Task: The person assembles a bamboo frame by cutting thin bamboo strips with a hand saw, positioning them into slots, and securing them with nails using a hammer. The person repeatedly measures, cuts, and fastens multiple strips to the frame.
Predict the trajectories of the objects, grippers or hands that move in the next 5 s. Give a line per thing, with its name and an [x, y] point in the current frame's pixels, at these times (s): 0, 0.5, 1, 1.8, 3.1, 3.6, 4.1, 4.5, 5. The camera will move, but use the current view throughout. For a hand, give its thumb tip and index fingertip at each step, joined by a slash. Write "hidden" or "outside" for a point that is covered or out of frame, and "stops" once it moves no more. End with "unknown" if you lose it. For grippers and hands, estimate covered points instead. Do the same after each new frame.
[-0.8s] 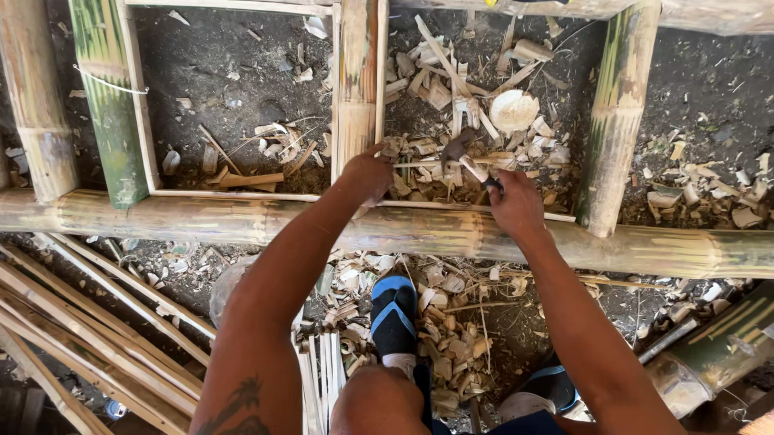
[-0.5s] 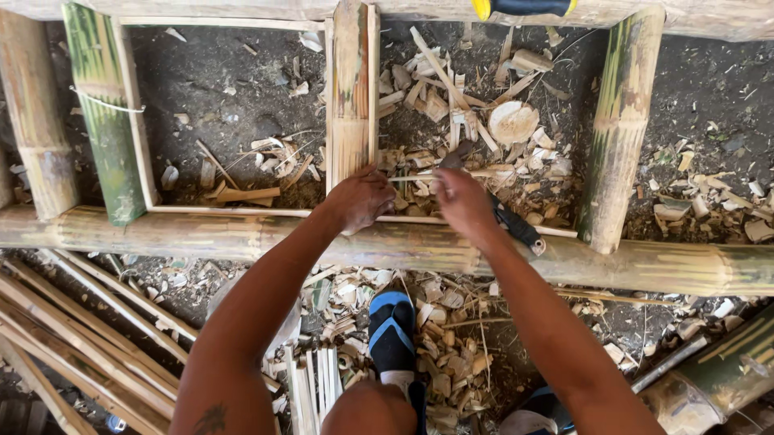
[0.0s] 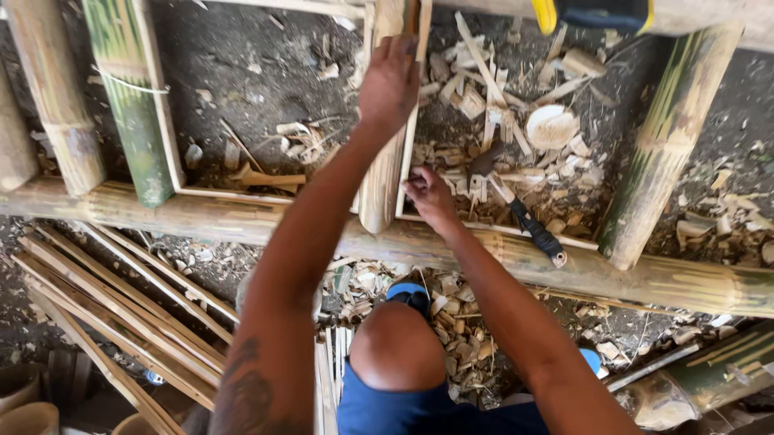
hand saw with yellow handle: [593, 13] [593, 13] outside [419, 29] [429, 39] [458, 66] [417, 36] [458, 65] [376, 15]
thin bamboo strip: [412, 115] [405, 156] [256, 103] outside [299, 130] [293, 144] hidden hidden hidden
left hand: [416, 65]/[408, 40] [423, 61]/[411, 12] outside outside/[338, 11] outside/[343, 24] outside/[340, 26] outside/[339, 34] stops
right hand: [403, 183]/[409, 173] [420, 183]/[424, 165] [549, 48]/outside [459, 83]/[462, 64] [479, 101]/[487, 88] [494, 110]/[495, 92] [463, 85]/[458, 62] [480, 94]/[477, 84] [450, 77]/[454, 51]

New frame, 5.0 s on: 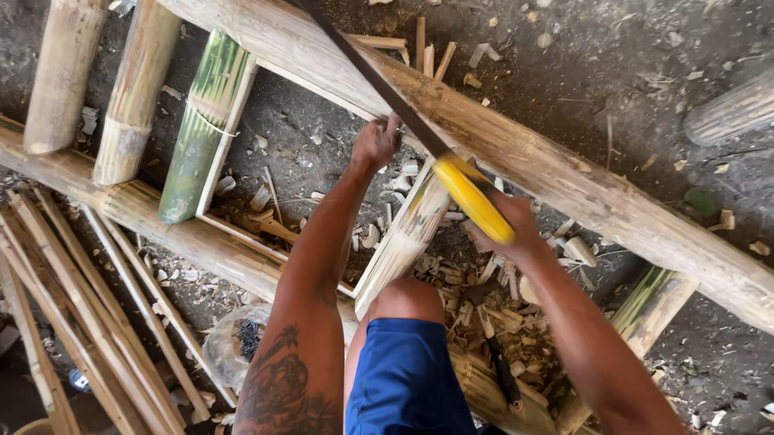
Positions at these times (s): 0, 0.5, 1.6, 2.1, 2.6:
hand saw with yellow handle: [435, 149] [406, 124] [609, 163] stops
thin bamboo strip: hidden hidden [342, 194] [478, 270] [447, 244]
left hand: [399, 114]/[396, 147] [396, 111]/[392, 138] [429, 149]/[421, 171] [485, 287]/[481, 286] [491, 208]/[494, 196]
right hand: [481, 239]/[491, 220] [459, 214]/[466, 203] [547, 239]/[561, 214] [507, 270]/[491, 267] [399, 297]/[405, 295]

